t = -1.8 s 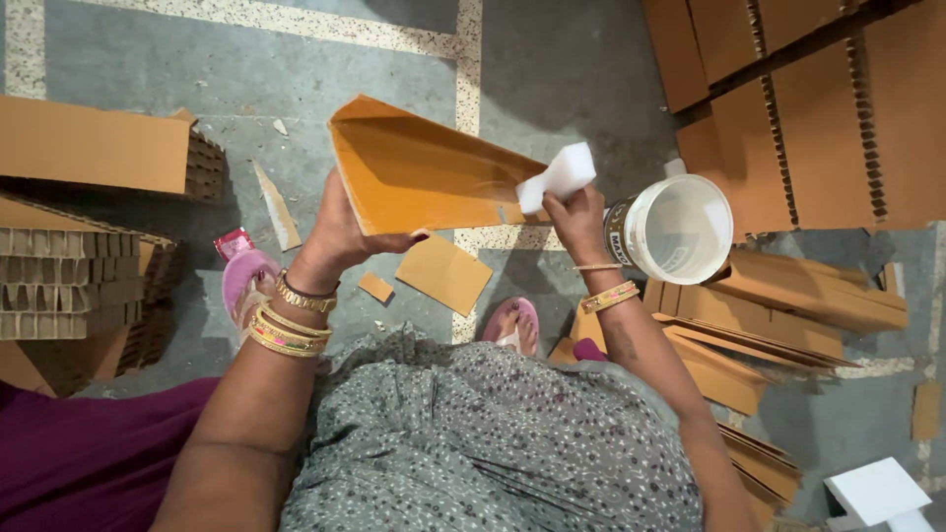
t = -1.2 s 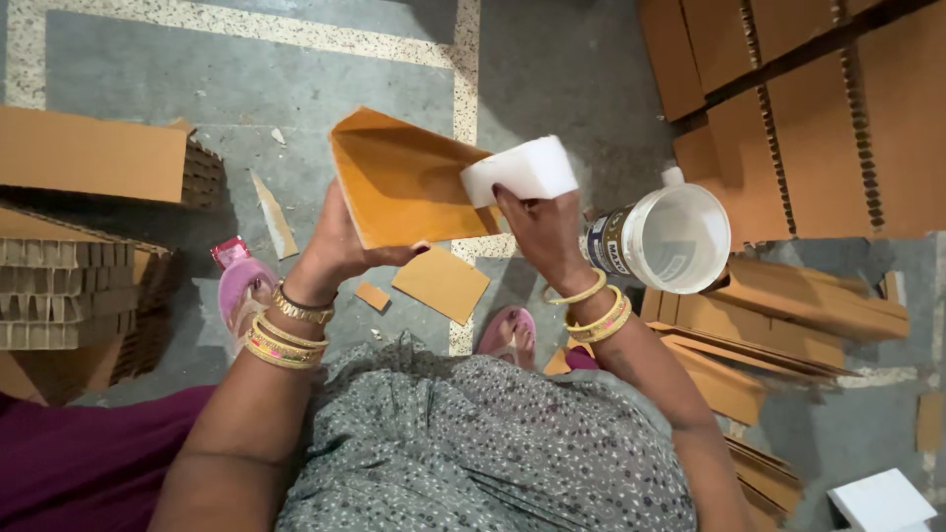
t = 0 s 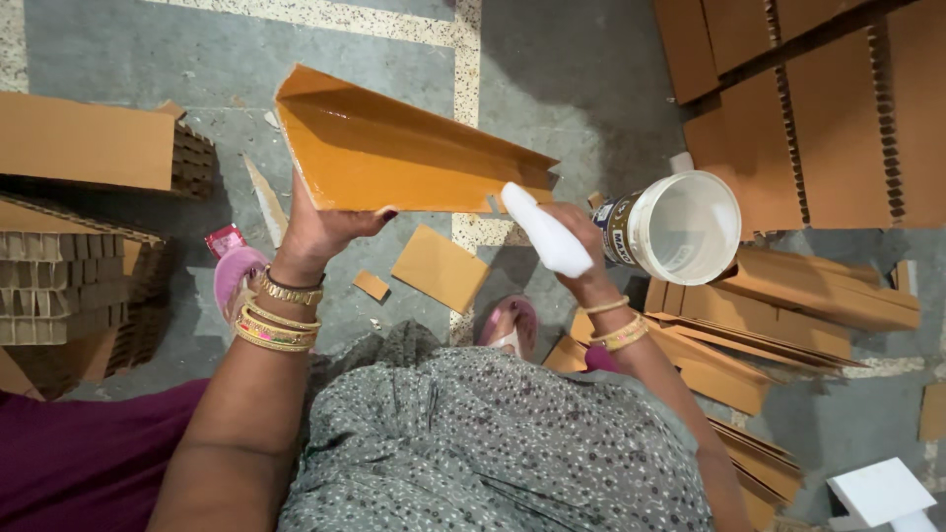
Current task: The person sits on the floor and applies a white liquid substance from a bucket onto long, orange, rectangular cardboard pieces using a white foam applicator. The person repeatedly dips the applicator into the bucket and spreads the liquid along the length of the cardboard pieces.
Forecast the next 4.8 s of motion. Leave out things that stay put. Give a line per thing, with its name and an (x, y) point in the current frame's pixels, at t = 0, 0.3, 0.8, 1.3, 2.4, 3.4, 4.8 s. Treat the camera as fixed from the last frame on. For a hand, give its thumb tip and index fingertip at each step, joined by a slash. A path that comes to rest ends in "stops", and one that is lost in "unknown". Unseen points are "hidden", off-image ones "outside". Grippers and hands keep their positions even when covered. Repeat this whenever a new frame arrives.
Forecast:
white foam applicator: (547, 231) (575, 194) (558, 173) (575, 185) (602, 195) (481, 212) (660, 224)
long orange notched cardboard angle: (406, 155) (405, 159) (417, 163) (429, 206) (403, 192) (372, 149) (419, 155)
left hand: (402, 203)/(380, 156) (394, 211)/(372, 148) (408, 219)/(389, 156) (468, 269)/(458, 167) (467, 251)/(461, 183) (353, 155)/(388, 128) (294, 175)/(332, 85)
right hand: (540, 229)/(539, 212) (558, 201)/(559, 188) (545, 189)/(552, 183) (555, 202)/(559, 195) (578, 205)/(582, 205) (479, 194)/(465, 187) (652, 246)/(670, 234)

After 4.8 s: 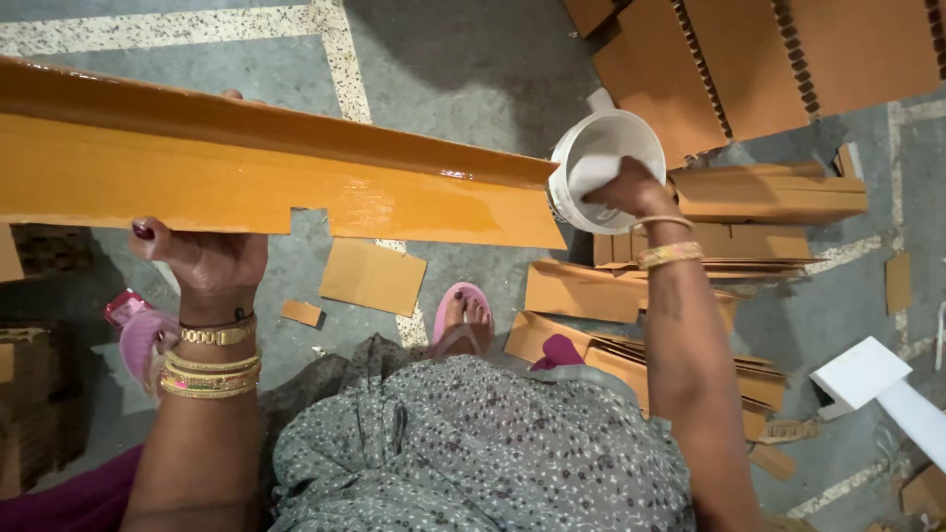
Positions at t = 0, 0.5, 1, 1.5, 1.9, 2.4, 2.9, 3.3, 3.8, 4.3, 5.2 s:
white foam applicator: (594, 174) (639, 157) (598, 142) (522, 145) (574, 138) (504, 151) (559, 216) (489, 218) (575, 186) (531, 245) (544, 210)
long orange notched cardboard angle: (296, 174) (290, 155) (280, 158) (282, 183) (266, 183) (247, 188) (263, 176) (267, 180) (256, 172) (271, 162) (290, 175)
left hand: (143, 237)/(168, 119) (150, 224)/(184, 117) (165, 217)/(193, 172) (233, 244)/(243, 205) (222, 250)/(227, 217) (293, 252)/(283, 226) (204, 234)/(222, 192) (227, 233)/(245, 198) (97, 251)/(117, 162) (99, 234)/(123, 143) (240, 188)/(243, 154)
right hand: (590, 198)/(606, 182) (629, 169)/(631, 160) (587, 166)/(589, 159) (501, 184)/(501, 182) (550, 161)/(562, 148) (484, 195)/(478, 191) (525, 236)/(521, 208) (464, 235)/(456, 202) (555, 206)/(555, 173) (529, 236)/(530, 207) (531, 221)/(532, 191)

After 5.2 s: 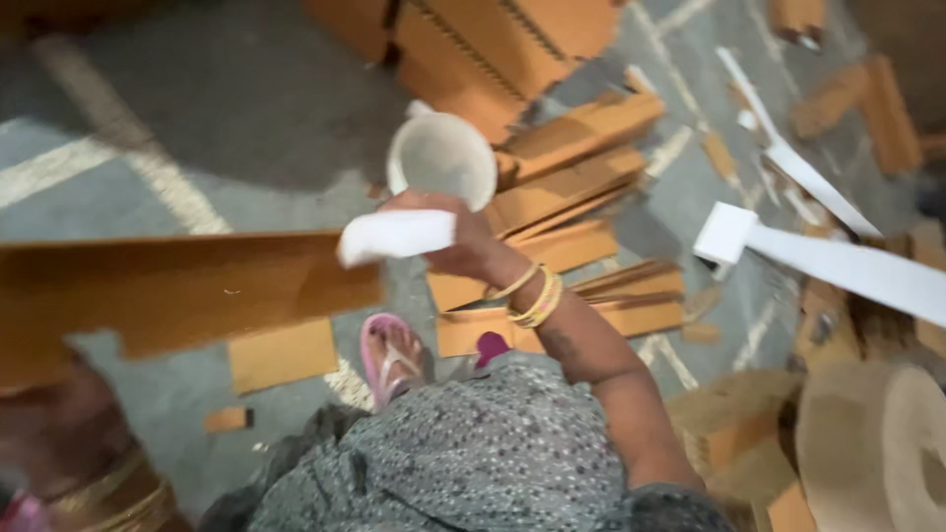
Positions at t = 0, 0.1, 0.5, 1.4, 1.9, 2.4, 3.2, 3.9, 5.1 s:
white foam applicator: (398, 233) (385, 248) (318, 253) (372, 182) (378, 255) (348, 263) (316, 229) (285, 263) (253, 325)
long orange notched cardboard angle: (148, 293) (166, 244) (208, 225) (174, 245) (174, 245) (166, 243) (168, 253) (98, 296) (93, 250)
left hand: (76, 330)/(70, 295) (103, 322)/(91, 292) (152, 303)/(125, 280) (226, 299)/(228, 303) (245, 295)/(256, 292) (252, 286)/(270, 291) (231, 277)/(267, 274) (110, 346)/(197, 276) outside/(117, 205)
right hand: (391, 248)/(378, 221) (377, 257)/(369, 226) (329, 253)/(317, 232) (367, 202)/(371, 198) (377, 248)/(374, 243) (357, 234)/(342, 247) (329, 243)/(329, 208) (291, 287)/(288, 267) (237, 341)/(216, 324)

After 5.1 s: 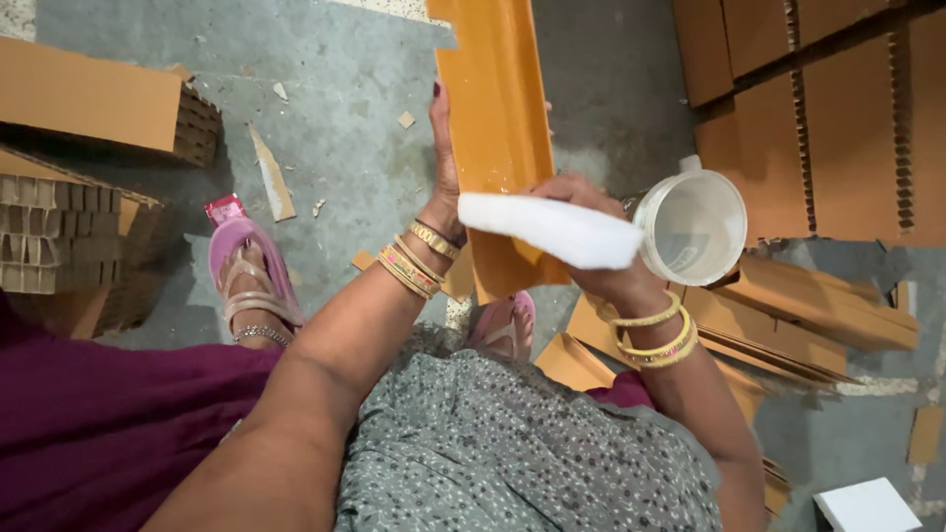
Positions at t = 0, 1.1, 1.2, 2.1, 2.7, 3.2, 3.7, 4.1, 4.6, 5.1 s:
white foam applicator: (551, 228) (663, 110) (726, 47) (697, 68) outside (759, 56) (703, 110) (563, 257) (540, 248) (538, 305)
long orange notched cardboard angle: (492, 103) (575, 94) (582, 91) (619, 129) (621, 154) (615, 158) (585, 135) (538, 89) (502, 78) (514, 79)
left hand: (432, 85)/(522, 85) (507, 113)/(571, 107) (512, 136)/(570, 127) (531, 203)/(552, 158) (532, 206)/(565, 196) (530, 217)/(553, 189) (516, 181)/(553, 173) (489, 164)/(512, 115) (443, 89)/(506, 88) (467, 96)/(522, 98)
right hand: (530, 230)/(531, 208) (631, 104)/(649, 77) (686, 55)/(709, 25) (688, 71)/(700, 48) outside (746, 81)/(758, 60) (691, 99)/(712, 73) (560, 233)/(552, 212) (530, 213)/(533, 191) (531, 260)/(520, 260)

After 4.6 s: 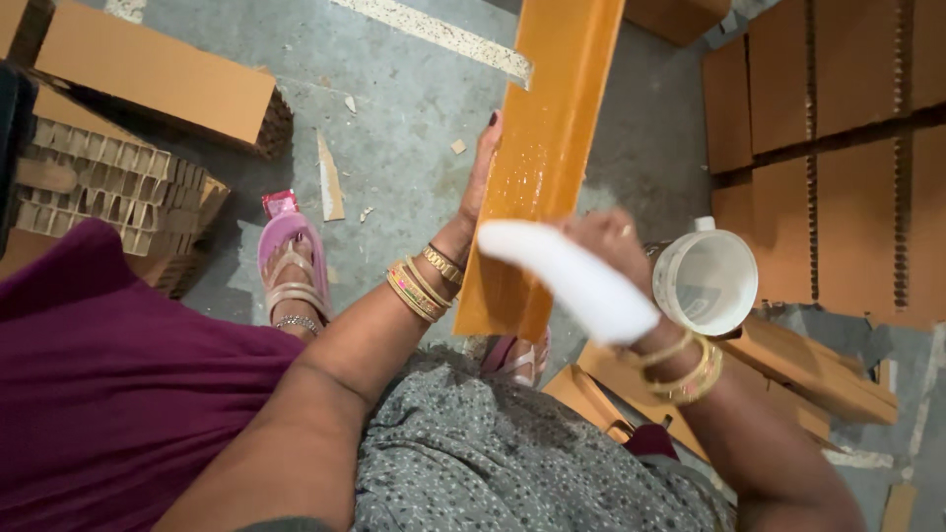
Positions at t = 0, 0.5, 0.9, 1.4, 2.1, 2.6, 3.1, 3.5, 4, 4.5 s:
white foam applicator: (569, 276) (559, 331) (703, 323) (808, 261) (775, 267) (791, 266) (787, 280) (761, 283) (718, 288) (817, 307)
long orange notched cardboard angle: (554, 111) (567, 114) (570, 184) (459, 303) (462, 316) (462, 313) (466, 309) (484, 302) (492, 245) (443, 127)
left hand: (495, 114)/(554, 121) (518, 123)/(568, 132) (489, 218)/(526, 160) (379, 276)/(397, 267) (355, 322)/(390, 286) (355, 315)/(386, 285) (353, 312)/(384, 285) (363, 299)/(393, 273) (453, 214)/(476, 194) (416, 107)/(462, 126)
right hand: (564, 241)/(568, 221) (558, 287)/(546, 285) (691, 302)/(699, 273) (763, 256)/(810, 242) (744, 261)/(777, 244) (756, 260)/(796, 249) (754, 274)/(796, 262) (725, 279)/(759, 266) (674, 287)/(710, 275) (778, 297)/(815, 287)

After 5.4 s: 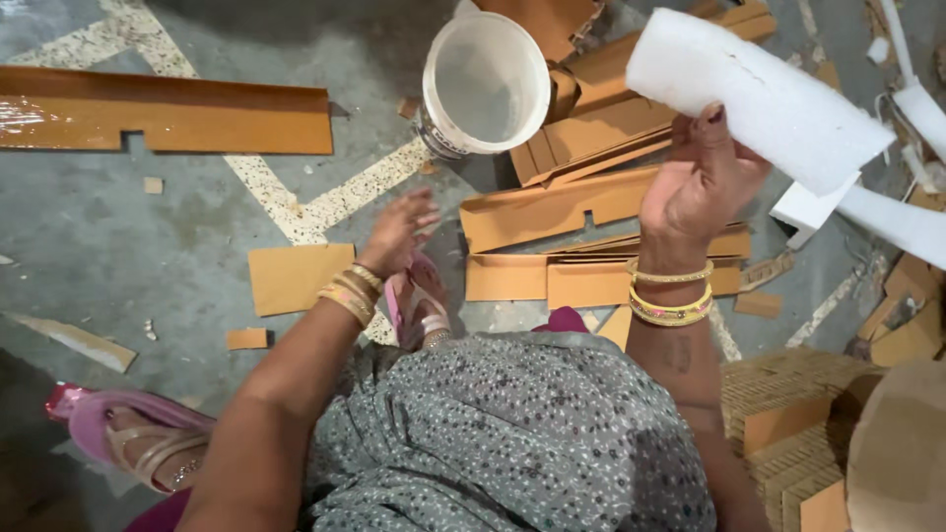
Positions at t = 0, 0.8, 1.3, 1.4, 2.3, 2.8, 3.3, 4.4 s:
white foam applicator: (757, 99) (666, 77) (562, 61) (546, 64) (490, 86) (570, 50) (578, 40) (597, 27)
long orange notched cardboard angle: (579, 207) (574, 203) (577, 216) (573, 223) (493, 284) (415, 314) outside outside
left hand: (419, 198)/(427, 190) (475, 197)/(477, 189) (472, 202)/(474, 193) (464, 204)/(465, 194) (382, 211)/(370, 205) (286, 191)/(285, 189) outside outside
right hand: (714, 112)/(740, 87) (630, 92)/(661, 68) (541, 84)/(554, 58) (529, 83)/(540, 57) (498, 107)/(492, 69) (565, 74)/(562, 63) (575, 59)/(571, 46) (596, 38)/(584, 31)

